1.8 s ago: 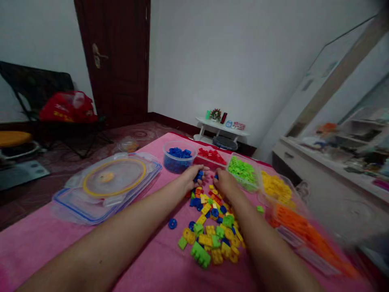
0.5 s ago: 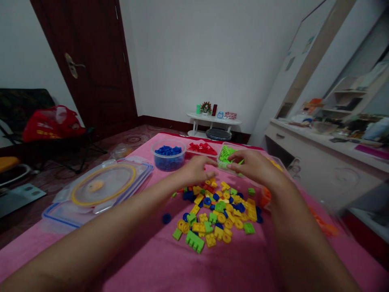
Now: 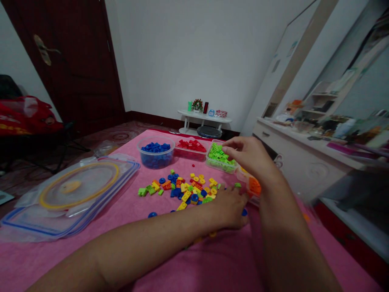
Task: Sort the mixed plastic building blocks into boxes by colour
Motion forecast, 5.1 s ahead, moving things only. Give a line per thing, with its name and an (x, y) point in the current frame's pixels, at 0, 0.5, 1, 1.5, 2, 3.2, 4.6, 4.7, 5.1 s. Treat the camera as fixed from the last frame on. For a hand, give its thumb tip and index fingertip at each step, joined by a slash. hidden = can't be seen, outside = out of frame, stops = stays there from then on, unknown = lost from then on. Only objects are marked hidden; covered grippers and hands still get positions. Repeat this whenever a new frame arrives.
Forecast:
pile of mixed plastic blocks: (191, 197) (189, 214) (184, 211) stops
handful of blue blocks: hidden hidden hidden (174, 174) (174, 174) hidden hidden hidden (185, 172)
left hand: (252, 219)/(248, 199) (211, 197)/(212, 192) (175, 170)/(180, 165) (173, 180)/(180, 173) (173, 182)/(178, 173) unknown
right hand: (224, 148)/(220, 149) (228, 171)/(223, 165) (234, 183)/(230, 183) (210, 178)/(206, 178) (211, 195)/(205, 190) (193, 160)/(192, 157) (203, 186)/(201, 182) (204, 181)/(200, 179) (194, 161)/(194, 159)

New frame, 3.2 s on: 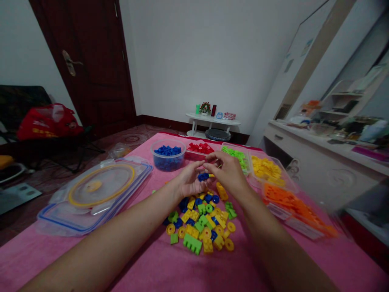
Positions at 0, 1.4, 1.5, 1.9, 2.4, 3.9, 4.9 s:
right hand: (207, 163)/(206, 161) (216, 190)/(214, 186) (217, 185)/(213, 183) (208, 165)/(207, 162) (206, 177)/(202, 177) (223, 198)/(217, 195) (223, 199)/(219, 195)

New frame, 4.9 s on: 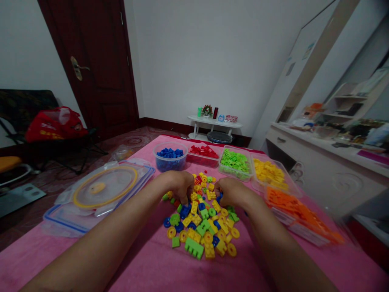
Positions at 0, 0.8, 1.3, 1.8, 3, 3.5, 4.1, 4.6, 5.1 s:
handful of blue blocks: (219, 197) (219, 172) (207, 179) (205, 180) hidden hidden hidden hidden hidden
left hand: (183, 205)/(186, 202) (208, 171)/(209, 172) (214, 164)/(218, 175) (214, 168)/(214, 173) (196, 159)/(196, 160) (198, 163)/(200, 165) (204, 185)/(209, 186) (204, 176)/(206, 175) (214, 168)/(219, 164)
right hand: (224, 203)/(221, 199) (218, 175)/(218, 173) (205, 174)/(202, 170) (206, 170)/(205, 168) (241, 201)/(236, 201) (235, 201)/(233, 203) (220, 189)/(219, 182) (218, 168)/(217, 167) (223, 162)/(212, 168)

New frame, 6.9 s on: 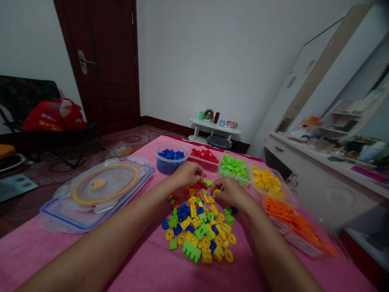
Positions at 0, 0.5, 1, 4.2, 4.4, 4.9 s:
handful of yellow blocks: (216, 191) (214, 185) (217, 183) hidden hidden hidden
left hand: (200, 180)/(203, 180) (193, 199)/(196, 196) (206, 177)/(208, 174) (210, 192)/(207, 179) (209, 192)/(207, 179) (205, 186)/(207, 180)
right hand: (214, 195)/(210, 193) (210, 188)/(210, 184) (216, 169)/(210, 171) (251, 167)/(254, 174) (228, 164)/(224, 165) (215, 203)/(209, 198)

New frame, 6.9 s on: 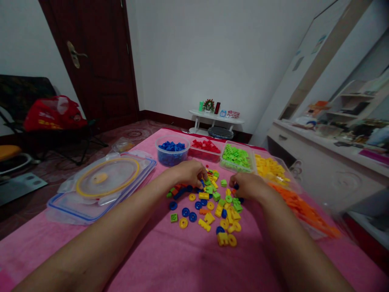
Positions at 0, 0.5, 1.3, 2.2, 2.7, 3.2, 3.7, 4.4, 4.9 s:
handful of blue blocks: (202, 182) (199, 178) (208, 175) hidden hidden hidden hidden hidden hidden
handful of blue blocks: hidden hidden hidden hidden hidden hidden (190, 184) (199, 174) (207, 167)
left hand: (201, 188)/(206, 181) (200, 187)/(203, 182) (214, 172)/(212, 177) (185, 129)/(186, 133) (191, 186)/(190, 181) (188, 189)/(192, 187) (187, 186)/(192, 186) (187, 196)/(190, 196) (210, 167)/(209, 164)
right hand: (238, 195)/(232, 188) (240, 193)/(240, 186) (244, 190)/(241, 187) (219, 164)/(216, 164) (213, 192)/(209, 192) (205, 191)/(198, 189) (210, 194)/(200, 192) (218, 193)/(213, 194) (226, 196)/(220, 194)

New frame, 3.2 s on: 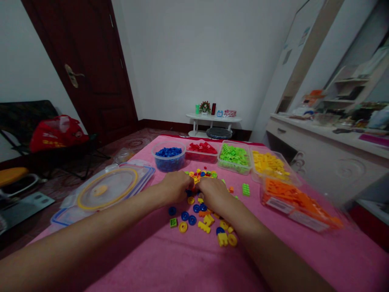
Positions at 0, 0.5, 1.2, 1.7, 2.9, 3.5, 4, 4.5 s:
handful of blue blocks: hidden (188, 187) (196, 177) (202, 169) hidden hidden hidden hidden
left hand: (186, 193)/(190, 190) (185, 190)/(190, 189) (186, 199)/(189, 199) (205, 168)/(205, 165) (175, 149)/(171, 149) (192, 155)/(193, 154) (193, 192)/(192, 187) (183, 192)/(185, 182)
right hand: (203, 193)/(197, 192) (208, 196)/(198, 195) (215, 194)/(211, 195) (224, 196)/(218, 194) (214, 165)/(211, 167) (209, 189)/(204, 189) (202, 188)/(196, 187) (200, 186)/(196, 184)

